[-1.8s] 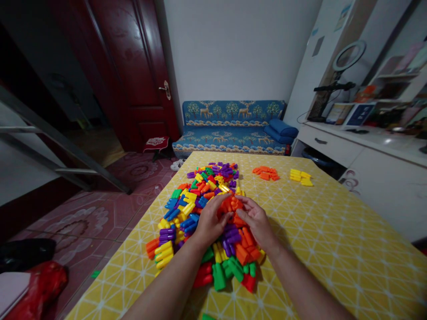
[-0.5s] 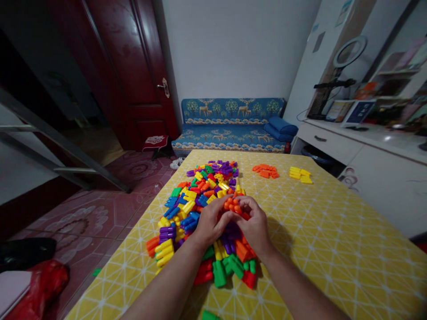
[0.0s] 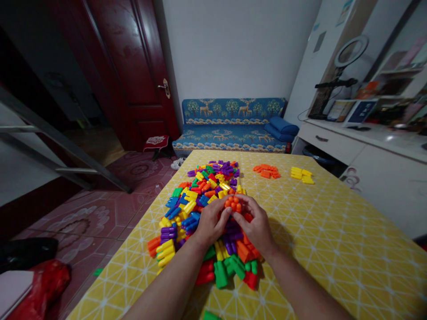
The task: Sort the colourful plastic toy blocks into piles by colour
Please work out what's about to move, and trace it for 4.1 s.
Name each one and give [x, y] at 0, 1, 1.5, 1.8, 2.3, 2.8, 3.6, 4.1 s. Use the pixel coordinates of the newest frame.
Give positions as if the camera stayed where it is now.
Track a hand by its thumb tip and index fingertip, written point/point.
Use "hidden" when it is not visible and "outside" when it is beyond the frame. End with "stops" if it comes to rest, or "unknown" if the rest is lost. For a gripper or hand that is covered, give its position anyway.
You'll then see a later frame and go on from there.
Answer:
bunch of orange toy blocks: [234, 204] [262, 176] [270, 169] [270, 169] [270, 169] hidden hidden hidden
yellow toy block: [242, 190] [242, 190] [242, 190] [242, 190] [245, 187] [276, 185] [318, 182] [318, 183]

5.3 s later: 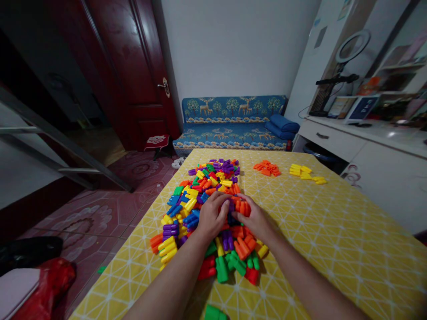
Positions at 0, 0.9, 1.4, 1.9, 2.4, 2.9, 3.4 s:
purple toy block: [232, 205] [226, 199] [220, 196] hidden hidden hidden hidden
bunch of orange toy blocks: hidden [239, 202] [242, 207] [242, 213] [239, 208] [236, 203] [233, 197]
left hand: [228, 202]/[234, 198] [228, 201]/[228, 203] [216, 199]/[218, 186] [215, 198]/[220, 189] [214, 197]/[221, 190] [215, 196]/[221, 190] [231, 204]/[228, 191]

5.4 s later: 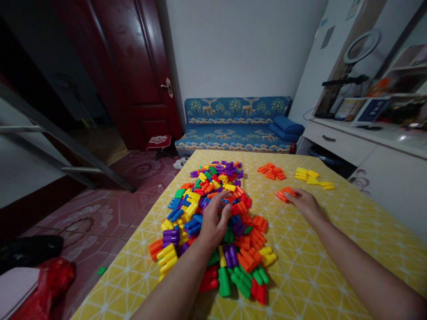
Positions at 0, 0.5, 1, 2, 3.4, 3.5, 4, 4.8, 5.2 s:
bunch of orange toy blocks: [286, 194] [288, 184] [290, 176] stops
single orange toy block: [282, 197] [283, 196] [283, 196] [276, 182] [279, 180] [279, 180] [279, 180] hidden hidden
orange toy block: [260, 223] [260, 223] [260, 223] [260, 223] [260, 214] [266, 212] [268, 194] [267, 176] [267, 176]
left hand: [230, 205]/[230, 194] [229, 205]/[230, 195] [229, 205]/[230, 194] [229, 205]/[230, 194] [228, 208]/[236, 206] stops

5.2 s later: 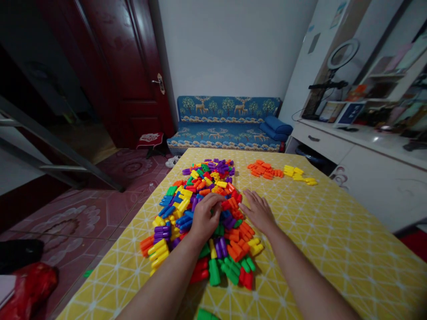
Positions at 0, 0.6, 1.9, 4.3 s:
bunch of red toy blocks: [236, 198] [236, 203] [229, 206] hidden
left hand: [219, 204]/[227, 202] [225, 211]/[234, 204] [223, 203]/[227, 204] [226, 206]/[230, 208]
right hand: [242, 204]/[243, 191] [241, 210]/[231, 195] [228, 213]/[227, 204] unknown

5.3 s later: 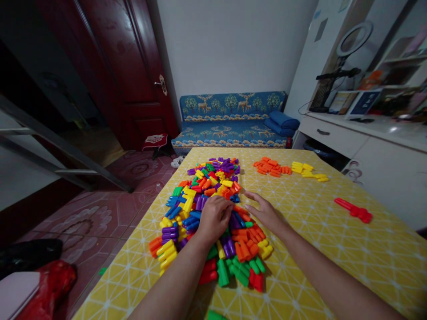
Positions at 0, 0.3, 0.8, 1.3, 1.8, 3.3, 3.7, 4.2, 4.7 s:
blue toy block: hidden hidden hidden hidden [236, 199] [246, 207] [241, 212] [243, 212] [243, 218]
orange toy block: hidden hidden hidden hidden hidden hidden [251, 217] [251, 217] [239, 206]
left hand: [233, 206]/[237, 208] [233, 207]/[237, 207] [233, 207]/[237, 205] [230, 204]/[234, 198] [222, 202]/[225, 200] [227, 211]/[232, 201] [229, 203]/[236, 195] [228, 203]/[232, 192] [223, 200]/[225, 193]
right hand: [247, 205]/[245, 193] [252, 228]/[246, 203] [244, 225]/[238, 206] [233, 220]/[232, 202] [239, 204]/[236, 195] [241, 209]/[241, 203] [236, 215]/[235, 212] [237, 212]/[234, 208] [246, 206]/[239, 216]

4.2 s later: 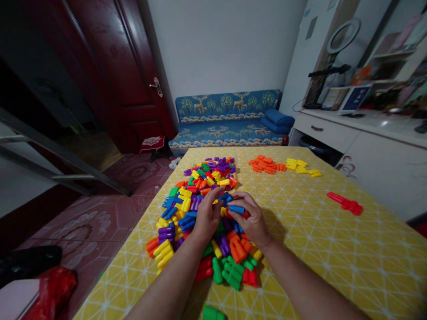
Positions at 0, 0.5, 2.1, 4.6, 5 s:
orange toy block: [244, 214] [233, 203] [265, 183] [255, 168] [255, 168]
left hand: [222, 202]/[226, 190] [217, 199]/[219, 192] [217, 205]/[227, 204] [225, 210]/[228, 207] [225, 205]/[228, 202]
right hand: [230, 210]/[228, 206] [239, 204]/[233, 213] [266, 186]/[268, 178] [207, 208]/[193, 192] [212, 192]/[209, 189]

